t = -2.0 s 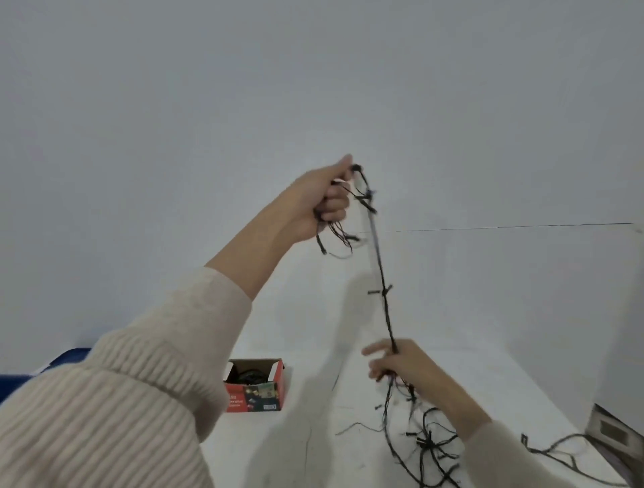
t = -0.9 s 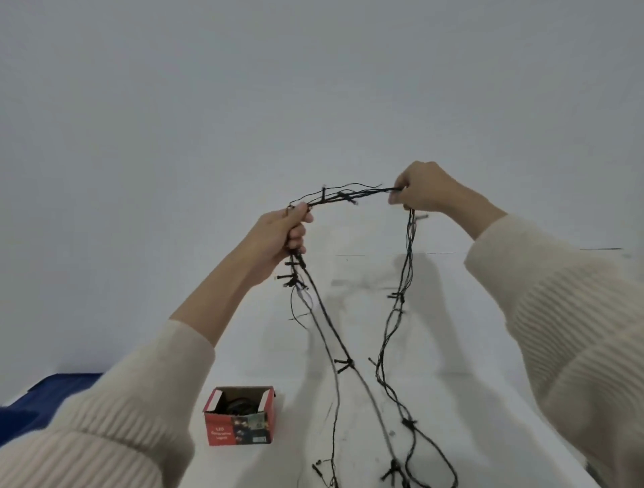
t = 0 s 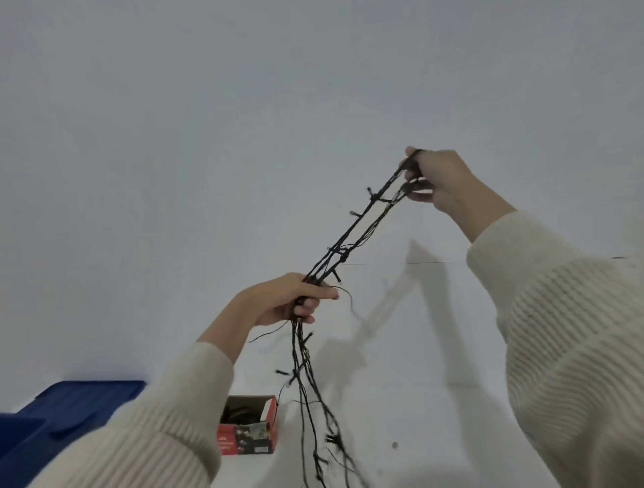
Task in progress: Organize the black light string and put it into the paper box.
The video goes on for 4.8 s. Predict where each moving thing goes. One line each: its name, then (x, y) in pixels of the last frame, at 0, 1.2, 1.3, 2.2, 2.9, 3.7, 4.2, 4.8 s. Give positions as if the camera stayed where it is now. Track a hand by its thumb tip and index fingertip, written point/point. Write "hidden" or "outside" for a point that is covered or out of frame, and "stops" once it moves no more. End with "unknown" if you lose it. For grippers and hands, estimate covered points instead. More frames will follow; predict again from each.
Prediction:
black light string: (337, 257) (301, 296) (288, 303) (210, 341) (200, 355) (201, 342) (239, 403) (237, 412)
left hand: (337, 294)/(337, 300) (310, 206)/(310, 212) (280, 210)/(279, 217) (186, 309)/(181, 295) (226, 371)/(214, 377) (223, 328)/(218, 333) (267, 402)/(269, 399) (239, 424)/(239, 426)
right hand: (407, 152)/(402, 162) (269, 305)/(279, 276) (261, 313)/(254, 307) (225, 327)/(227, 332) (230, 335)/(217, 340) (230, 380)/(230, 371) (261, 390)/(258, 376) (242, 412)/(245, 417)

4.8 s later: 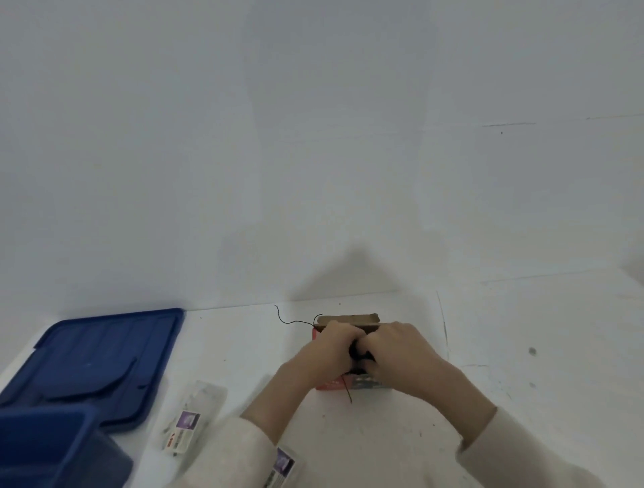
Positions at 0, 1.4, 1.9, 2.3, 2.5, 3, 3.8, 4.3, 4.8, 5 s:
black light string: (358, 351) (351, 352) (330, 356) (368, 363) (371, 363) (344, 360) (338, 360) (331, 361) (344, 361) (344, 361)
left hand: (352, 358)/(356, 362) (342, 346)/(346, 359) (321, 329)/(333, 315) (349, 355)/(365, 358) (358, 350)/(364, 352) (322, 287)/(332, 280) (306, 294)/(310, 280) (305, 301)/(323, 292) (301, 314)/(321, 297) (309, 308)/(324, 296)
right hand: (359, 347)/(358, 350) (362, 363)/(358, 373) (346, 345)/(325, 344) (385, 334)/(361, 352) (384, 323)/(362, 334) (348, 332)/(339, 337) (364, 375)/(346, 372) (336, 366)/(323, 368) (368, 336)/(331, 345) (372, 327)/(344, 334)

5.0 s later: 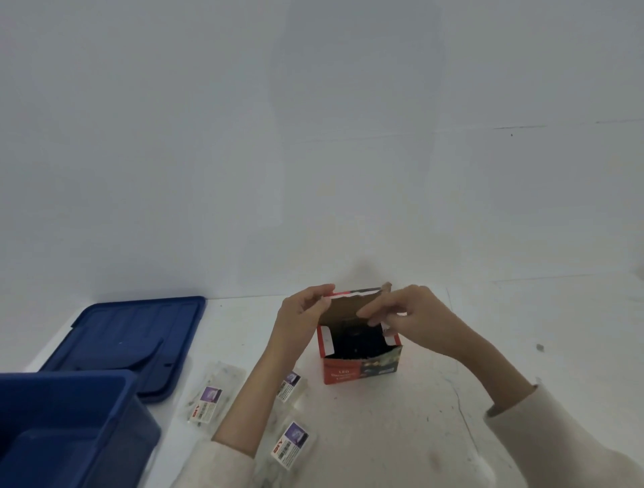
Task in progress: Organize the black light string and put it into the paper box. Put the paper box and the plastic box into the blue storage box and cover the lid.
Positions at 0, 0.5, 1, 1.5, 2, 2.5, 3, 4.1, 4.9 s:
black light string: (357, 343) (357, 343) (341, 346) (348, 347) hidden hidden hidden hidden hidden
red paper box: (359, 347) (359, 348) (359, 348) (357, 350) (358, 349) (346, 340) (343, 340) (343, 340) (351, 271)
blue storage box: (72, 432) (72, 432) (72, 432) (72, 432) (72, 432) (72, 432) (72, 432) (462, 370) (484, 386)
left hand: (325, 295)/(339, 284) (327, 321)/(336, 299) (326, 319)/(336, 299) (325, 331)/(337, 313) (336, 354)/(344, 340) (326, 346)/(331, 323) (47, 382)/(17, 342) (409, 367)/(390, 353) (366, 281)/(323, 254)
right hand: (384, 313)/(358, 318) (393, 359)/(376, 340) (349, 342)/(340, 341) (360, 358)/(357, 363) (386, 343)/(382, 336) (381, 345)/(371, 331) (29, 451)/(132, 374) (585, 334)/(560, 311) (579, 328)/(557, 303)

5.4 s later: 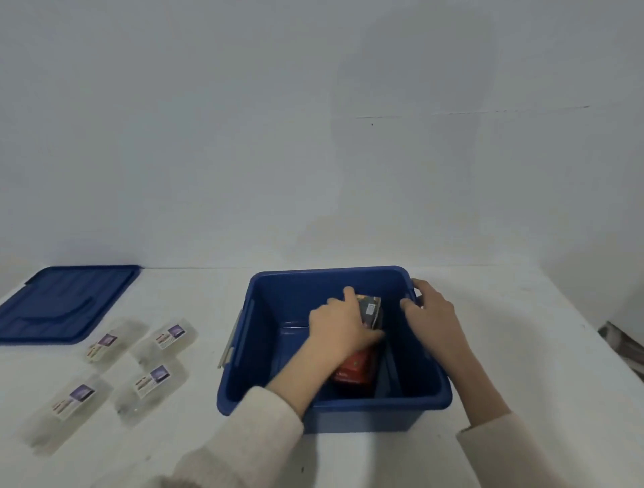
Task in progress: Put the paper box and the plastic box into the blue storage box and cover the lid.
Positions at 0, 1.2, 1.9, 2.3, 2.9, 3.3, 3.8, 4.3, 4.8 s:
clear plastic box with purple label: (112, 343) (112, 343) (107, 338) (178, 262) (312, 336) (309, 341) (304, 343) (293, 334) (293, 334)
clear plastic box with purple label: (164, 342) (164, 342) (141, 297) (280, 255) (325, 309) (334, 342) stops
clear plastic box with purple label: (148, 389) (148, 389) (148, 389) (148, 389) (148, 389) (148, 389) (148, 389) (148, 389) (128, 402)
left hand: (389, 331)/(350, 295) (110, 338)/(110, 311) (107, 344)/(103, 322) (183, 278)/(179, 237) (310, 331)/(312, 309) (301, 331)/(309, 317) (297, 336)/(313, 307) (143, 318)/(156, 292) (66, 427)/(58, 376)
right hand: (406, 300)/(399, 280) (93, 329)/(98, 295) (106, 300)/(129, 279) (248, 243)/(271, 235) (311, 311)/(310, 283) (334, 351)/(315, 328) (332, 343)/(319, 329) (124, 359)/(101, 315) (149, 403)/(136, 376)

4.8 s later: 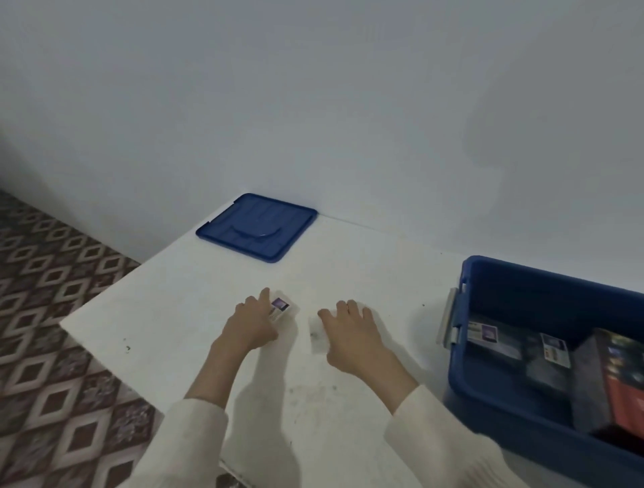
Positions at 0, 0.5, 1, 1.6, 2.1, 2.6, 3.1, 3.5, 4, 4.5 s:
clear plastic box with purple label: (274, 311) (521, 292) (508, 380) (506, 380) (496, 378) (507, 376) (505, 379) (442, 347) stops
clear plastic box with purple label: (322, 332) outside (579, 319) (565, 394) (544, 387) (551, 393) (554, 404) (493, 372) stops
left hand: (272, 331)/(266, 287) (512, 318)/(520, 258) (490, 365)/(512, 341) (488, 355)/(494, 335) (486, 359)/(491, 339) (485, 366)/(504, 334) (482, 361)/(504, 333) (499, 309)/(521, 265) (437, 265)/(424, 230) (288, 257)/(287, 241)
right hand: (339, 341)/(327, 312) outside (568, 350)/(566, 306) (576, 416)/(532, 365) (531, 400)/(520, 350) (519, 370)/(534, 352) (550, 394)/(535, 366) (623, 335)/(630, 300) (509, 300)/(527, 266) (386, 273)/(412, 241)

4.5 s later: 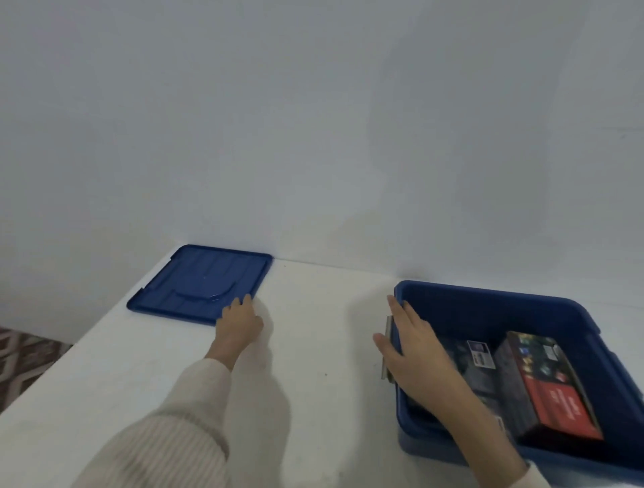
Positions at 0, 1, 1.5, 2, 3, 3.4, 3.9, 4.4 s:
blue storage box: (518, 380) (518, 380) (518, 380) (518, 380) (519, 425) (521, 427) (516, 424) (511, 420)
blue lid with handle: (202, 284) (365, 210) (542, 332) (533, 379) (533, 383) (537, 383) (533, 381) (527, 376)
left hand: (252, 317)/(246, 297) (317, 171)/(311, 156) (413, 311)/(421, 299) (406, 351)/(393, 319) (407, 336)/(398, 319) (413, 332)/(417, 310) (422, 312)/(433, 332) (422, 327)/(405, 308)
right hand: (374, 329)/(390, 288) (437, 303)/(454, 262) (639, 322)/(613, 329) (637, 382)/(617, 391) (625, 385)/(630, 406) (625, 384)/(631, 404) (621, 384)/(615, 395) (620, 381)/(613, 392)

